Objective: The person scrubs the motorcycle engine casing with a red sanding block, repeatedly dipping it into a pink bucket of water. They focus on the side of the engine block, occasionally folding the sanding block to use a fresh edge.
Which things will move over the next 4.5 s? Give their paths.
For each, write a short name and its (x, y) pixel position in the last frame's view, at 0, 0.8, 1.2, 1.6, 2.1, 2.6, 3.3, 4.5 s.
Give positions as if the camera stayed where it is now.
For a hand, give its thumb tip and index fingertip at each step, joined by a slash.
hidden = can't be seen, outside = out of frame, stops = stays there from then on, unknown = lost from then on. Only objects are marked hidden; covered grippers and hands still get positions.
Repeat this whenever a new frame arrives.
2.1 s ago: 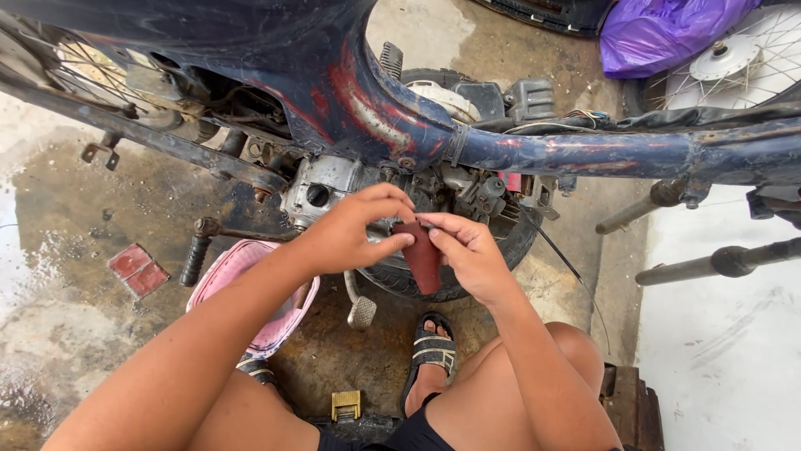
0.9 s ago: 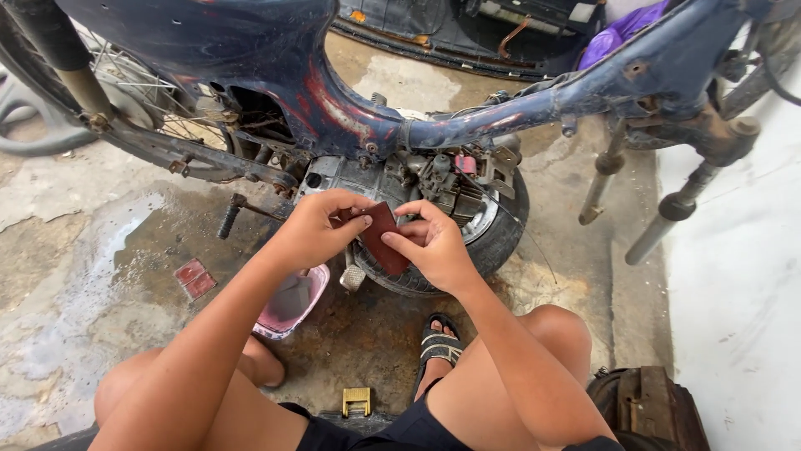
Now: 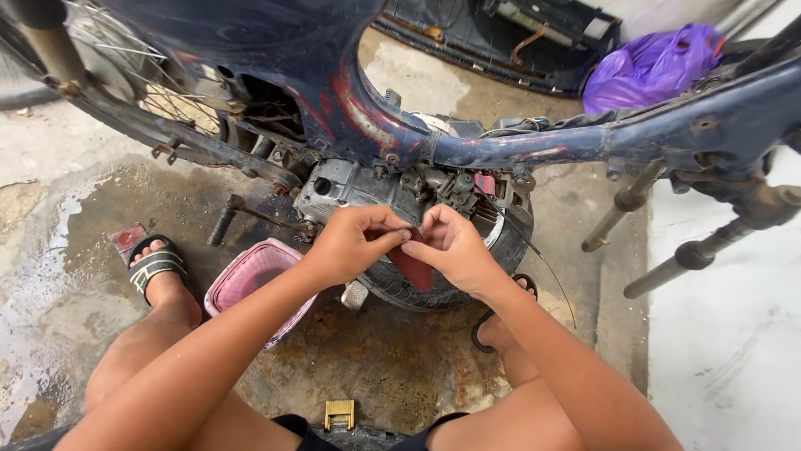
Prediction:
folded red sandpaper: (413, 264) (400, 214) (398, 211) (401, 213) (404, 209) (403, 210) (398, 214) hidden
left hand: (406, 235)/(410, 230) (383, 190)/(375, 195) stops
right hand: (402, 246)/(421, 232) (404, 231)/(392, 221) (404, 223)/(396, 218) (402, 228)/(390, 216) (408, 224)/(397, 217) (406, 221)/(398, 219) (404, 225)/(396, 219) (406, 222)/(391, 203)

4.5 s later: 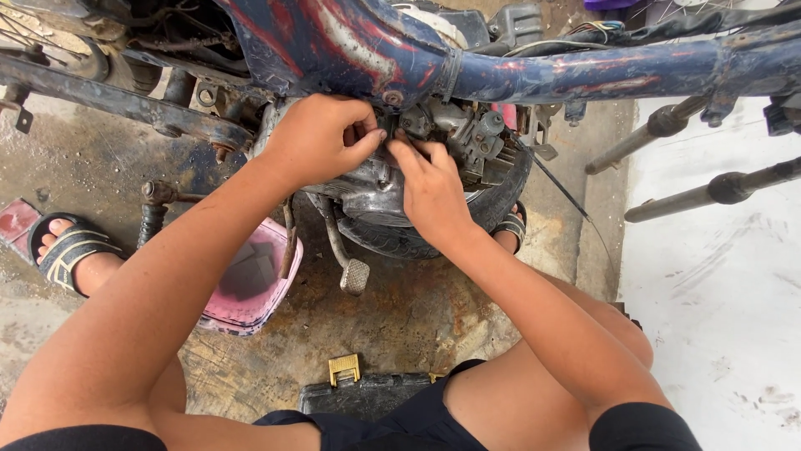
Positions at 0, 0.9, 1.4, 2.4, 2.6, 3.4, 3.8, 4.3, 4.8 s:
folded red sandpaper: hidden (402, 153) (405, 144) (408, 151) (408, 150) (410, 146) (433, 159) (445, 173) (446, 167)

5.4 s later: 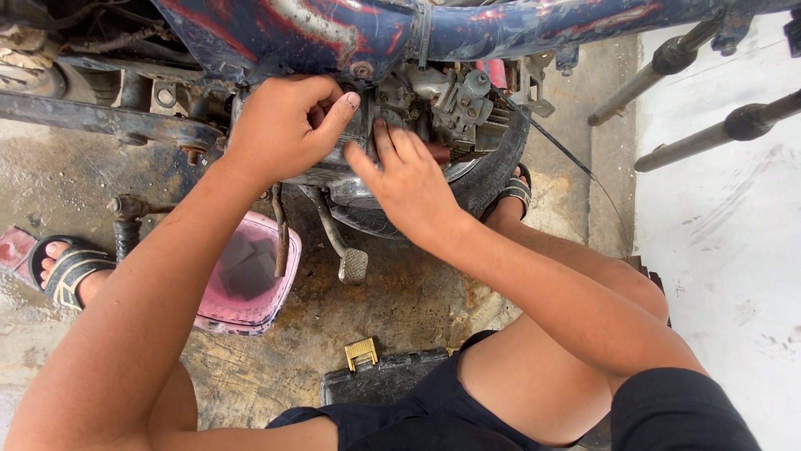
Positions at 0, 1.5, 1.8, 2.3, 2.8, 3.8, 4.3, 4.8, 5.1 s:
folded red sandpaper: (431, 152) (429, 151) (433, 136) (432, 142) (433, 136) (460, 200) (459, 193) (437, 167) (425, 157)
left hand: (352, 101)/(338, 120) (352, 103)/(337, 120) (352, 101)/(336, 119) (353, 111)/(339, 122) (354, 106)/(337, 121) (391, 166)/(368, 129) (384, 222)/(358, 200) (386, 256)/(373, 230) (384, 263)/(375, 236)
right hand: (386, 164)/(355, 144) (387, 164)/(357, 155) (393, 155)/(362, 135) (387, 153)/(364, 141) (386, 141)/(364, 130) (498, 207)/(464, 199) (483, 193)/(449, 181) (454, 152)/(419, 151) (417, 153)/(404, 140)

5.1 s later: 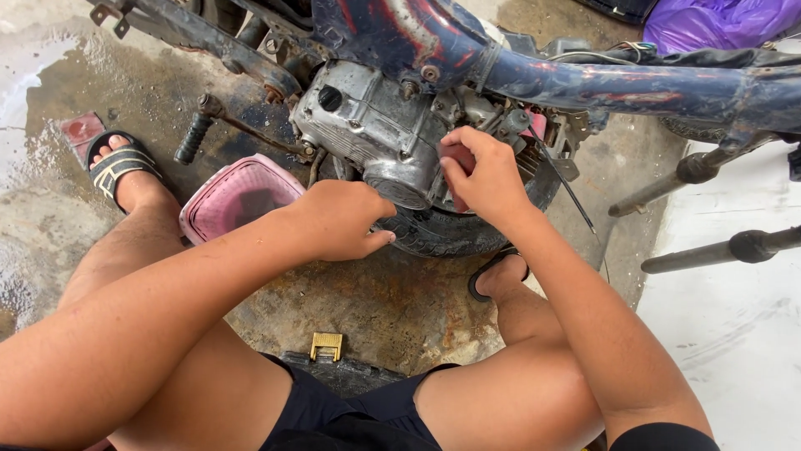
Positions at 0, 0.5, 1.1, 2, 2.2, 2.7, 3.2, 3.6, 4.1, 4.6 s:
folded red sandpaper: (457, 163) (441, 138) (446, 144) (444, 145) (447, 142) (442, 136) (452, 149) (444, 140) (440, 128) (437, 137)
left hand: (390, 234)/(389, 214) (374, 228)/(373, 210) (368, 239)/(366, 222) (367, 244)/(359, 228) (341, 221)/(335, 210) (254, 224)/(243, 217) (286, 215)/(272, 230) (296, 216)/(297, 230) (435, 82)/(436, 121) (371, 159)/(394, 115)
right hand: (451, 157)/(444, 142) (442, 136)/(433, 131) (447, 137)/(439, 135) (449, 139)/(439, 140) (450, 139)/(441, 138) (444, 130)/(434, 129) (453, 145)/(442, 145) (448, 137)/(439, 138) (447, 121)/(436, 128) (437, 133)/(425, 135)

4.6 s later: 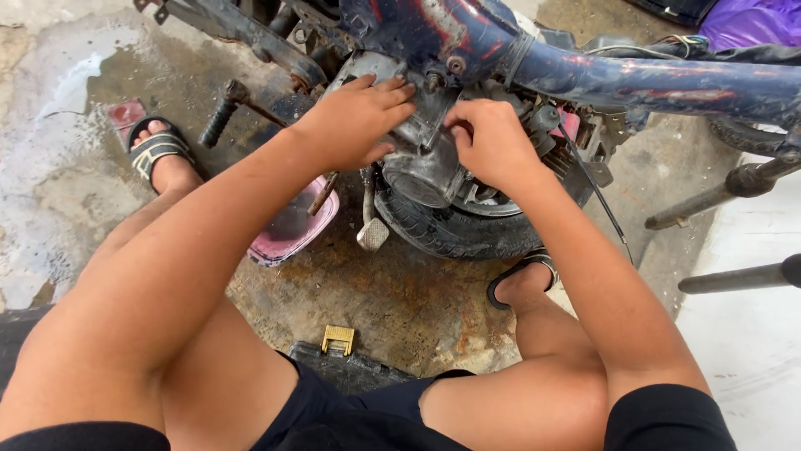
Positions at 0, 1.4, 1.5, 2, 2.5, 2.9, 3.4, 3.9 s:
folded red sandpaper: (458, 130) (521, 143) (529, 141) (533, 139) (526, 140) (512, 142) (449, 192) (455, 189)
left hand: (389, 150)/(415, 106) (444, 168)/(446, 115) (461, 175)/(448, 122) (476, 187)/(462, 123) (470, 188)/(464, 136) (456, 172)/(446, 113) (438, 169)/(443, 167) (432, 178)/(437, 178)
right hand: (458, 126)/(446, 127) (512, 122)/(504, 113) (518, 119)/(511, 112) (519, 121)/(515, 109) (513, 127)/(509, 115) (497, 132)/(497, 124) (450, 161)/(437, 148) (432, 209)/(432, 205)

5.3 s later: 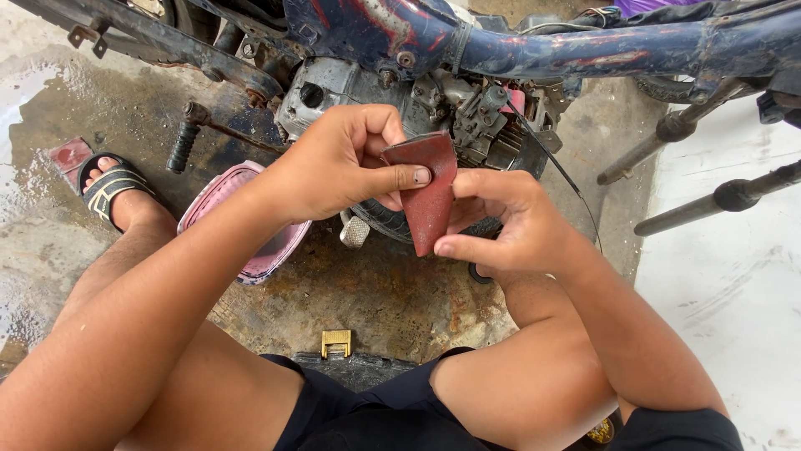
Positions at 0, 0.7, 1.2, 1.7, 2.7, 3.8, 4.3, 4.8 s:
folded red sandpaper: (425, 188) (427, 188) (408, 186) (421, 204) (409, 139) (400, 129) (409, 137) (410, 135)
left hand: (428, 180)/(408, 165) (424, 180)/(402, 164) (424, 196)/(426, 194) (421, 207)/(431, 201) (405, 171)/(413, 165) (358, 132)/(359, 119) (364, 152)/(372, 133) (368, 155)/(371, 142)
right hand: (429, 250)/(431, 211) (422, 227)/(451, 226) (418, 221)/(437, 222) (439, 221)/(476, 215) (435, 145)/(431, 147) (366, 150)/(402, 151) (421, 173)/(416, 137) (411, 153)/(416, 124)

